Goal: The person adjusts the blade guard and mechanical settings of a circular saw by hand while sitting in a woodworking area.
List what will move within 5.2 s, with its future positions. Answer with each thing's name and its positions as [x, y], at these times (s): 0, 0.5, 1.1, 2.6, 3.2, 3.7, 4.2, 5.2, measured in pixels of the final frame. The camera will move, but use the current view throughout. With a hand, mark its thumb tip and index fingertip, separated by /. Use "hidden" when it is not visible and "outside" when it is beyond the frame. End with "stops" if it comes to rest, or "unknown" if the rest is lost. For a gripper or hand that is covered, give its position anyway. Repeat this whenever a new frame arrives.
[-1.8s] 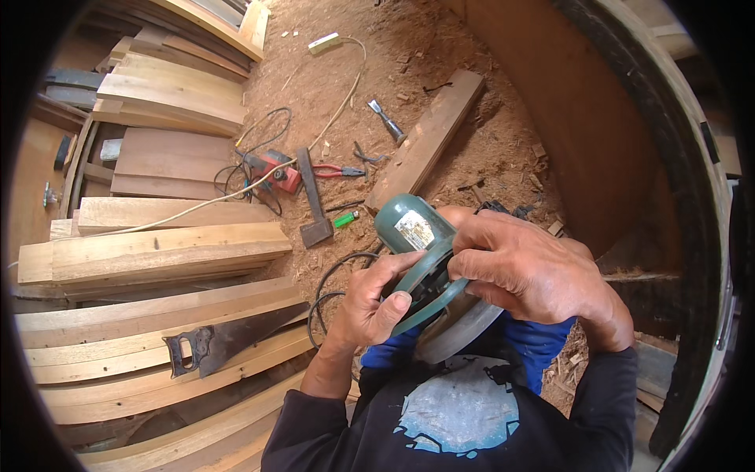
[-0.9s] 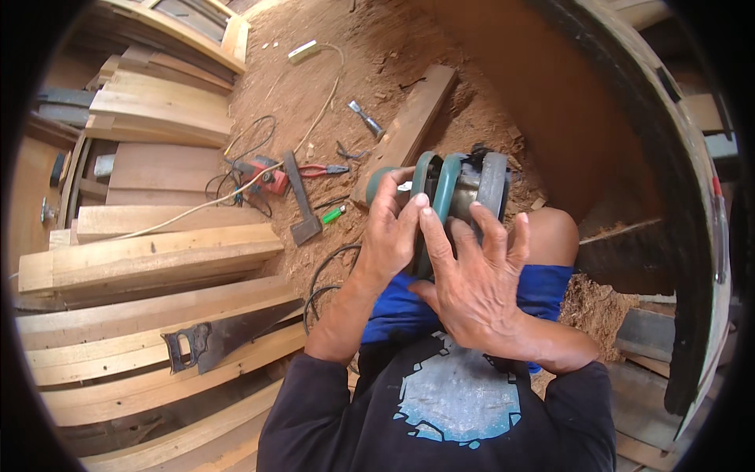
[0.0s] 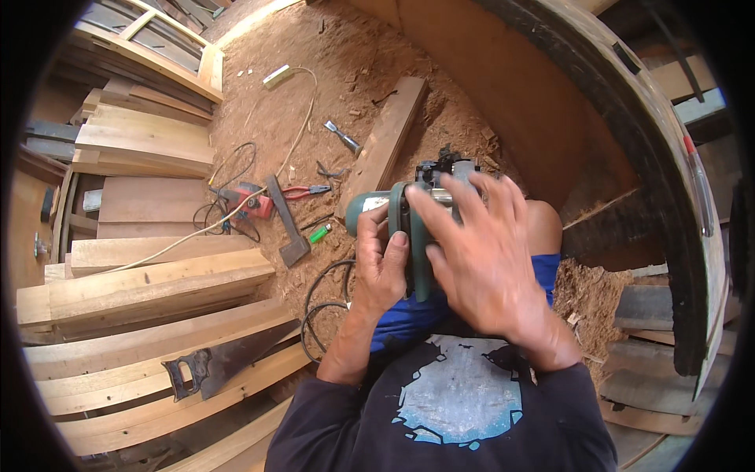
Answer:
green circular saw: [420, 227] [407, 244] [396, 249] [398, 252] [398, 254] [401, 254] [403, 251] [405, 261]
left hand: [399, 233]/[396, 205] [380, 247]/[380, 217] [363, 259]/[361, 224] [359, 257]/[375, 229] [363, 294]/[346, 291] [353, 296]/[363, 280] [348, 299]/[359, 272] [373, 333]/[375, 317]
right hand: [443, 246]/[421, 189] [432, 223]/[403, 207] [413, 227]/[392, 214] [432, 260]/[417, 236] [421, 248]/[424, 222] [434, 230]/[431, 225] [445, 226]/[440, 226] [442, 264]/[438, 242]

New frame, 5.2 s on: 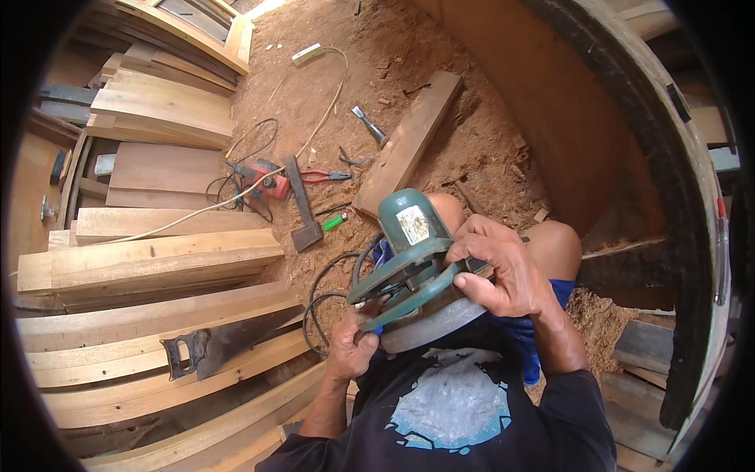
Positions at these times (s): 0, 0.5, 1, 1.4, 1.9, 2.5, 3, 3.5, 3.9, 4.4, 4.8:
green circular saw: [420, 271] [418, 277] [416, 274] [416, 271] [415, 270] [423, 276] [428, 278] [442, 281] stops
left hand: [378, 338]/[381, 320] [353, 286]/[351, 238] [396, 274]/[415, 250] [395, 260]/[419, 256] [394, 241]/[425, 249] [421, 236]/[459, 246] [414, 214]/[478, 241] [450, 315]/[466, 299] [451, 322]/[457, 302] [445, 325]/[446, 279] [443, 325]/[449, 284]
right hand: [459, 284]/[457, 259] [458, 306]/[453, 270] [452, 306]/[441, 268] [450, 303]/[439, 267] [453, 299]/[441, 264] [446, 290]/[426, 243] [450, 285]/[415, 262] [473, 310]/[460, 270] [466, 310]/[459, 265] [464, 309]/[468, 262] [463, 310]/[467, 262]

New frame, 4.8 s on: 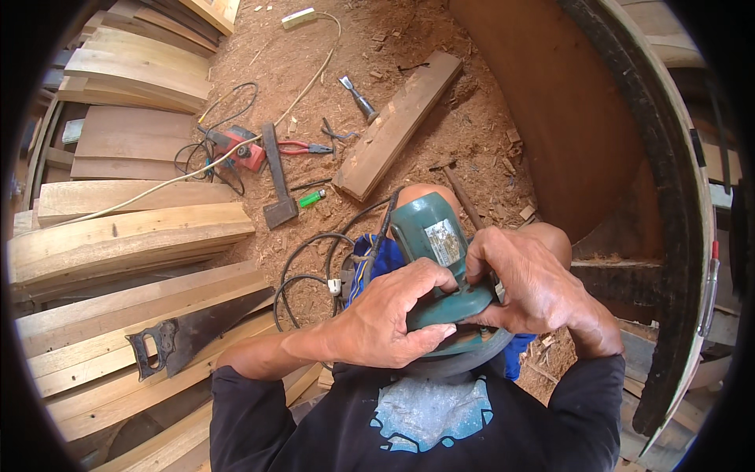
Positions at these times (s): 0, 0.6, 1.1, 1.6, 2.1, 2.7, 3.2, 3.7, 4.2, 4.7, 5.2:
green circular saw: [448, 290] [446, 290] [448, 290] [448, 290] [452, 278] [448, 273] [454, 274] [476, 278] [462, 278] stops
left hand: [443, 332]/[453, 289] [444, 332]/[448, 284] [446, 330]/[450, 279] [446, 327]/[453, 283] [434, 303]/[433, 269] [419, 281]/[416, 256] [443, 294]/[437, 268] [482, 324]/[483, 285] [479, 328]/[478, 296] [477, 325]/[470, 293] [485, 325]/[480, 301]
right hand: [466, 317]/[478, 270] [464, 315]/[468, 272] [478, 309]/[475, 265] [478, 310]/[476, 266] [484, 287]/[474, 247] [466, 269]/[460, 243] [475, 280]/[479, 239] [504, 301]/[525, 274] [502, 302]/[506, 270] [500, 300]/[505, 274] [501, 300]/[509, 277]

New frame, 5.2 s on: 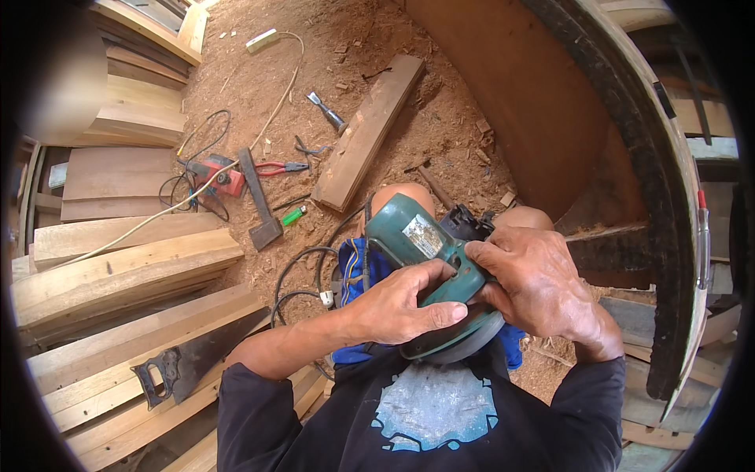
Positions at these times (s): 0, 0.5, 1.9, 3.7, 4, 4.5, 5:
green circular saw: [441, 269] [443, 271] [439, 263] [425, 263] [419, 263] [422, 267] [419, 274]
left hand: [468, 313]/[464, 291] [460, 310]/[446, 275] [451, 298]/[438, 286] [397, 268]/[406, 234] [397, 269]/[396, 235] [408, 277]/[410, 232] [409, 306]/[399, 244]
right hand: [482, 286]/[486, 263] [483, 286]/[486, 264] [481, 282]/[486, 259] [456, 239]/[439, 217] [429, 253]/[429, 223] [449, 260]/[443, 232] [441, 261]/[429, 242]

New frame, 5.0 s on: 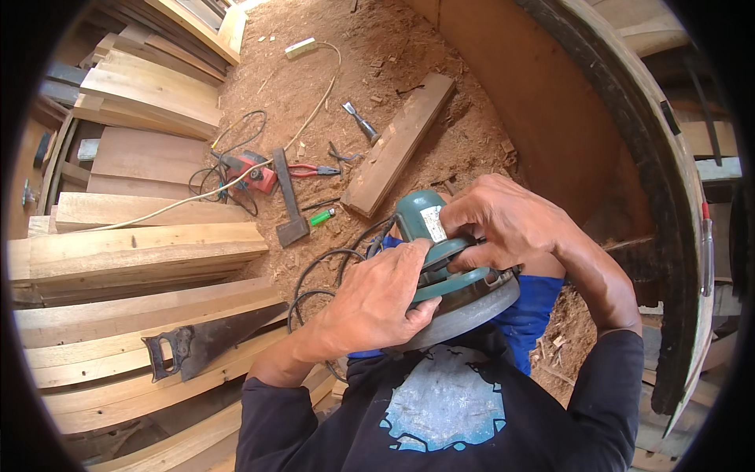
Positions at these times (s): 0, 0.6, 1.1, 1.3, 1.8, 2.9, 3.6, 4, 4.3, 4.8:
green circular saw: [444, 269] [444, 265] [446, 267] [448, 268] [448, 268] [441, 270] [453, 281] [452, 281] [434, 271] [455, 250]
left hand: [432, 300]/[428, 240] [424, 300]/[428, 238] [434, 307]/[434, 241] [436, 309]/[439, 242] [437, 299]/[433, 244] [430, 307]/[437, 256] [453, 339]/[457, 278] [449, 337]/[461, 283] [426, 309]/[429, 251] [426, 202]/[431, 194]
right hand: [465, 258]/[454, 241] [462, 268]/[448, 245] [456, 277]/[444, 244] [462, 277]/[444, 231] [479, 279]/[454, 249] [460, 293]/[444, 244] [478, 324]/[471, 274] [474, 325]/[469, 274] [453, 289]/[436, 242] [464, 210]/[445, 172]

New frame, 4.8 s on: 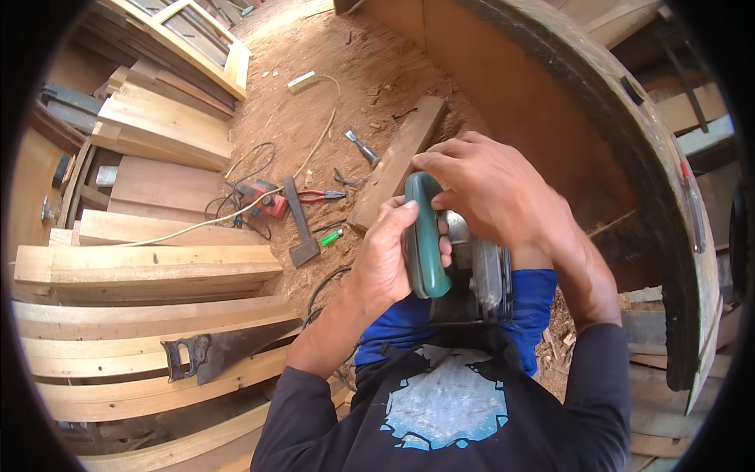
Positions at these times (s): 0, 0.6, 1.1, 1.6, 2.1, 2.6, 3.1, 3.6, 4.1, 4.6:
green circular saw: [441, 243] [493, 224] [492, 223] [481, 208] [490, 214] [491, 219] [486, 220] [486, 220] [492, 226] [494, 218]
left hand: [410, 203]/[418, 198] [494, 194]/[492, 195] [492, 199]/[493, 196] [452, 161]/[462, 171] [486, 180]/[487, 185] [500, 216]/[493, 203] [471, 204]/[483, 169] [471, 204]/[486, 173] [495, 181]/[496, 185] [498, 238]/[474, 212]
right hand: [444, 206]/[424, 175] [489, 269]/[508, 240] [505, 253]/[494, 245] [480, 255]/[500, 214] [482, 252]/[502, 226] [500, 256]/[508, 234] [515, 258]/[519, 228] [514, 259]/[520, 231] [523, 251]/[517, 233] [519, 260]/[516, 235]

